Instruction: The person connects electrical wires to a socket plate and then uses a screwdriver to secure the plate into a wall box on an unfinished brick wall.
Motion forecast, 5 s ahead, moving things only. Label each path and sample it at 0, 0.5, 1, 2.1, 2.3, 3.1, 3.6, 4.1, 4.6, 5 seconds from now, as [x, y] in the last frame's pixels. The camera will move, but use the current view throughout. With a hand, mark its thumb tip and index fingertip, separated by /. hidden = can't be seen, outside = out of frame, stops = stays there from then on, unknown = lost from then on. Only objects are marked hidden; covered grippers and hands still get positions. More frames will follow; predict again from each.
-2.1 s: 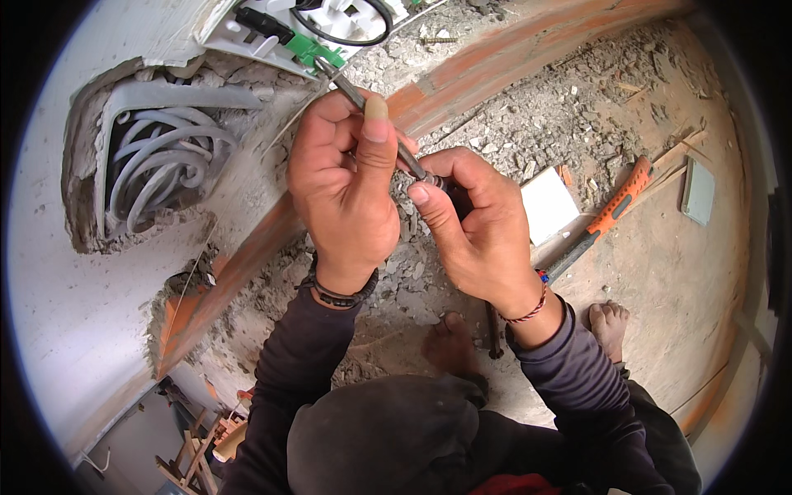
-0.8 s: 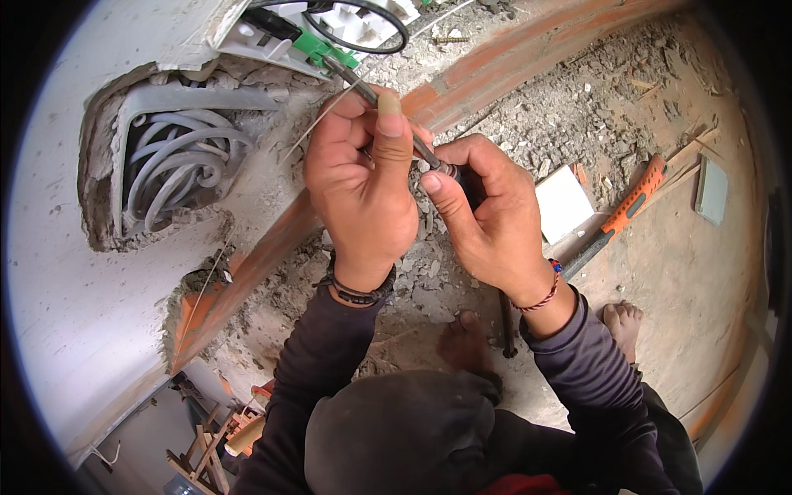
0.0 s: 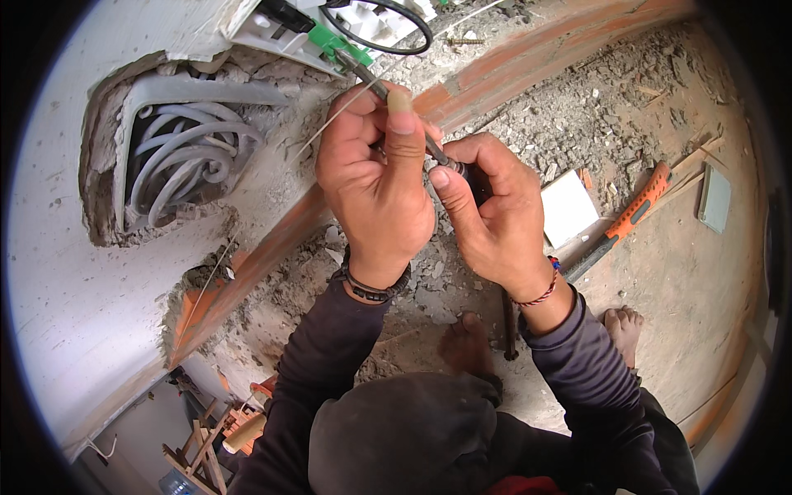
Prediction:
red and black screwdriver: [460, 173] [464, 184] [460, 188] [458, 198] [452, 212] [474, 273] [504, 263] [496, 278] [454, 240] [456, 240]
metal screwdriver shaft: [381, 93] [390, 93] [401, 95] [422, 93] [419, 116] [409, 179] [416, 151] [409, 149] [391, 136] [389, 128]
black cable with green connector: [297, 20] [297, 20] [335, 14] outside outside outside stops
left hand: [407, 106]/[405, 96] [416, 105]/[411, 95] [427, 104]/[407, 85] [438, 115]/[430, 109] [432, 139]/[430, 130] [424, 194]/[435, 185] [432, 165]/[443, 158] [407, 170]/[437, 144] [339, 129]/[380, 100] [341, 128]/[382, 104]
right hand: [427, 176]/[443, 162] [476, 145]/[495, 112] [409, 63]/[416, 22] [543, 10]/outside [594, 119]/[570, 86] [635, 39]/[585, 22] [490, 287]/[492, 235] [502, 319]/[504, 239] [477, 295]/[459, 216] [487, 286]/[453, 217]

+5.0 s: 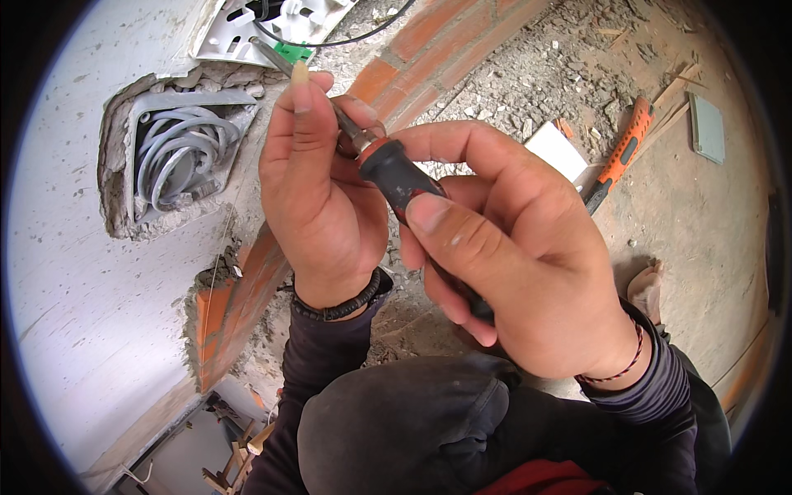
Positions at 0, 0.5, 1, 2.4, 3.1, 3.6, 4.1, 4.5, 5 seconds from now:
red and black screwdriver: [396, 173] [405, 159] [411, 150] [419, 196] [426, 162] [511, 253] [558, 222] [574, 193] [575, 204]
metal screwdriver shaft: [316, 93] [311, 84] [309, 77] [299, 68] [301, 58] [402, 154] [262, 211] [471, 194] [500, 201]
left hand: [285, 103]/[319, 82] [333, 138]/[358, 95] [312, 149]/[369, 76] [308, 152]/[356, 69] [298, 135]/[367, 61] [340, 145]/[399, 112] [271, 224]/[300, 198] [451, 199]/[451, 183] [478, 206]/[499, 162]
right hand: [422, 201]/[393, 157] [425, 198]/[399, 143] [459, 227]/[421, 136] [430, 279]/[425, 156] [454, 224]/[425, 118] [496, 285]/[492, 233] [536, 240]/[530, 207] [558, 223]/[556, 167] [561, 230]/[556, 188]

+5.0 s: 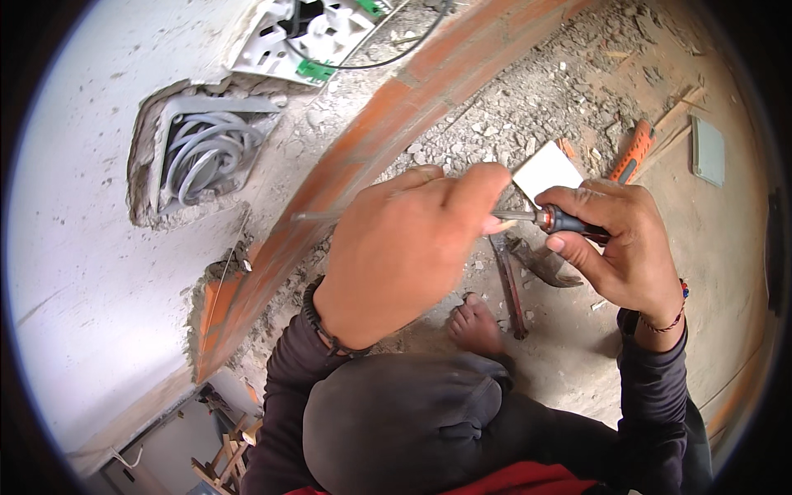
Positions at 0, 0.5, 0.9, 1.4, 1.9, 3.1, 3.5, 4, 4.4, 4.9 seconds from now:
red and black screwdriver: [564, 222] [546, 223] [524, 238] [477, 246] [415, 197] [388, 205] [391, 214] [393, 223] [382, 235] [412, 208]
metal screwdriver shaft: [495, 215] [323, 162] [368, 145] [390, 157] [333, 109] [324, 116] [319, 105] [317, 109] [317, 107] [325, 102]
left hand: [475, 219]/[496, 181] [477, 194]/[502, 160] [319, 176]/[339, 99] [396, 178]/[429, 171] [312, 123]/[370, 123] [276, 128]/[334, 101] [305, 153]/[345, 89] [331, 195]/[343, 97] [310, 201]/[339, 103] [334, 185]/[359, 92]
right hand: [550, 245]/[548, 205] [536, 243]/[526, 215] [516, 257]/[501, 226] [475, 263]/[462, 247] [425, 222]/[414, 229] [401, 237]/[370, 215] [391, 242]/[392, 153] [393, 276]/[391, 166] [389, 296]/[409, 185] [409, 296]/[441, 198]

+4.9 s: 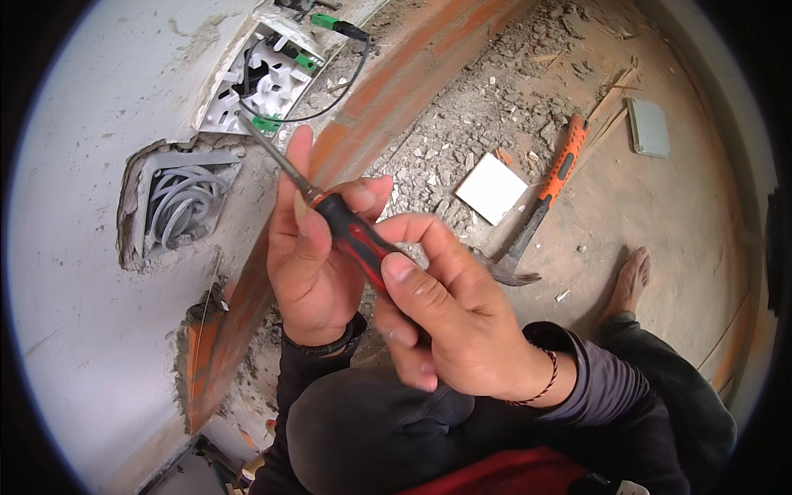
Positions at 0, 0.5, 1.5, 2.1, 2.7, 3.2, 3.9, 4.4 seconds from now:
red and black screwdriver: [353, 233] [351, 230] [368, 227] [374, 236] [370, 231] [384, 228] [376, 234] [372, 220]
left hand: [289, 222]/[304, 139] [299, 233]/[302, 139] [318, 219]/[314, 129] [312, 219]/[327, 135] [311, 224]/[329, 130] [313, 203]/[341, 126] [322, 213]/[342, 130] [304, 214]/[338, 125]
right hand: [359, 304]/[369, 220] [371, 307]/[371, 227] [397, 305]/[403, 231] [393, 314]/[399, 232] [404, 297]/[394, 239] [411, 303]/[417, 237] [405, 305]/[417, 214] [399, 301]/[406, 227]

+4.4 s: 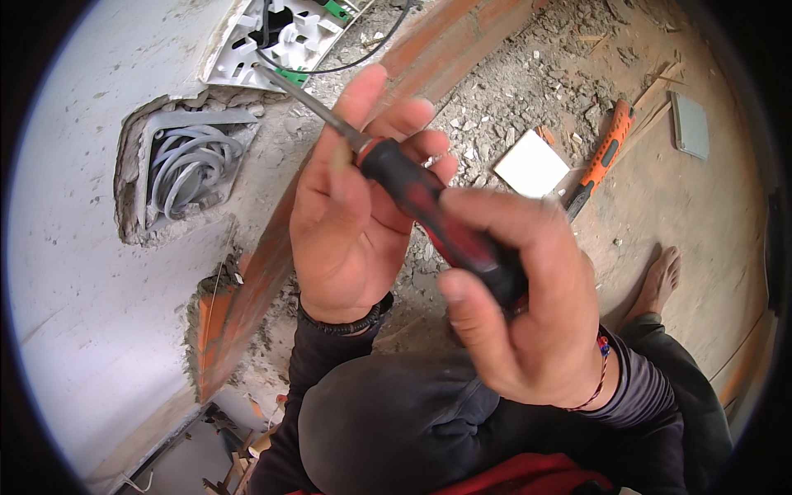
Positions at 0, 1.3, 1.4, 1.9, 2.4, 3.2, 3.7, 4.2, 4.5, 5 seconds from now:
red and black screwdriver: [415, 188] [413, 184] [422, 193] [425, 201] [414, 193] [445, 250] [421, 297] [405, 317] [417, 312] [441, 299]
metal screwdriver shaft: [309, 104] [306, 103] [310, 101] [312, 108] [308, 104] [328, 153] [315, 216] [303, 231] [326, 214] [366, 185]
white socket plate: [282, 43] [282, 43] [282, 43] [282, 43] [282, 43] [282, 43] [292, 15] [308, 4] [340, 0] outside
black cable with green connector: [406, 12] [406, 12] [406, 12] [406, 12] [406, 12] [406, 12] [404, 35] [403, 52] [403, 60] [383, 53]
left hand: [330, 176]/[374, 78] [326, 183]/[349, 82] [332, 179]/[349, 79] [354, 190]/[361, 84] [334, 174]/[348, 80] [416, 226]/[384, 133] [394, 280]/[360, 194] [377, 295]/[343, 213] [391, 284]/[366, 203] [426, 267]/[402, 184]
right hand: [441, 290]/[458, 199] [437, 257]/[451, 172] [447, 261]/[453, 167] [447, 266]/[441, 197] [447, 260]/[435, 189] [294, 99]/outside [242, 63]/outside [260, 58]/outside [270, 46]/outside [246, 3]/outside

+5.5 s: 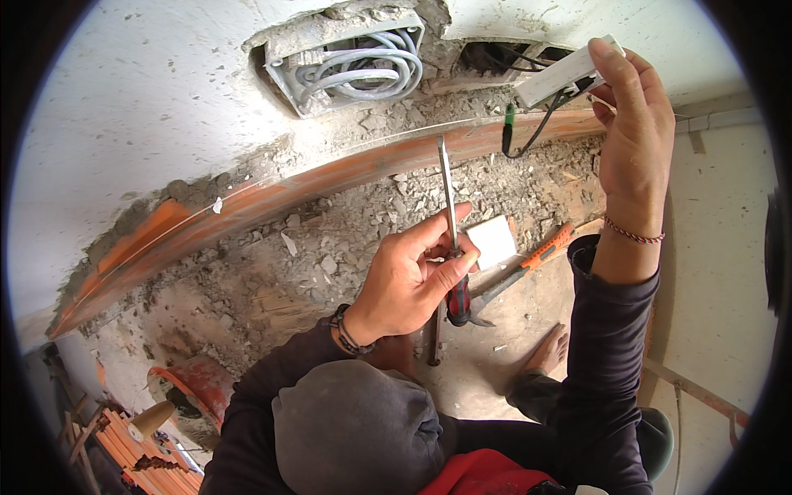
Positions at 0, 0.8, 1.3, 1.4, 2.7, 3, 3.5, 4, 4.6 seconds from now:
red and black screwdriver: [458, 297] [459, 289] [447, 296] [448, 296] [385, 324] [360, 354] [362, 362] [352, 366] [359, 362]
metal screwdriver shaft: [448, 192] [457, 192] [451, 213] [451, 212] [367, 237] [364, 258] [370, 282] [362, 294] [374, 287]
white socket plate: [567, 74] [577, 96] [573, 170] [567, 179] [547, 169] [547, 176] [540, 178] [532, 168] [524, 160]
black cable with green connector: [507, 134] [522, 138] [496, 184] [473, 188] [536, 197] [527, 209] [517, 201] [500, 186] [481, 161]
left hand: [470, 263]/[462, 207] [472, 253]/[472, 211] [460, 257]/[461, 230] [460, 254]/[462, 229] [391, 275]/[387, 257] [382, 297]/[376, 283] [384, 314]/[378, 306] [375, 331]/[369, 317] [382, 328]/[375, 313]
right hand: [598, 48]/[598, 51] [584, 48]/[602, 62] [571, 148]/[597, 134] [568, 155]/[601, 157] [579, 167]/[571, 154] [576, 171]/[566, 152] [562, 171]/[557, 146] [549, 174]/[548, 143] [541, 178]/[544, 145]

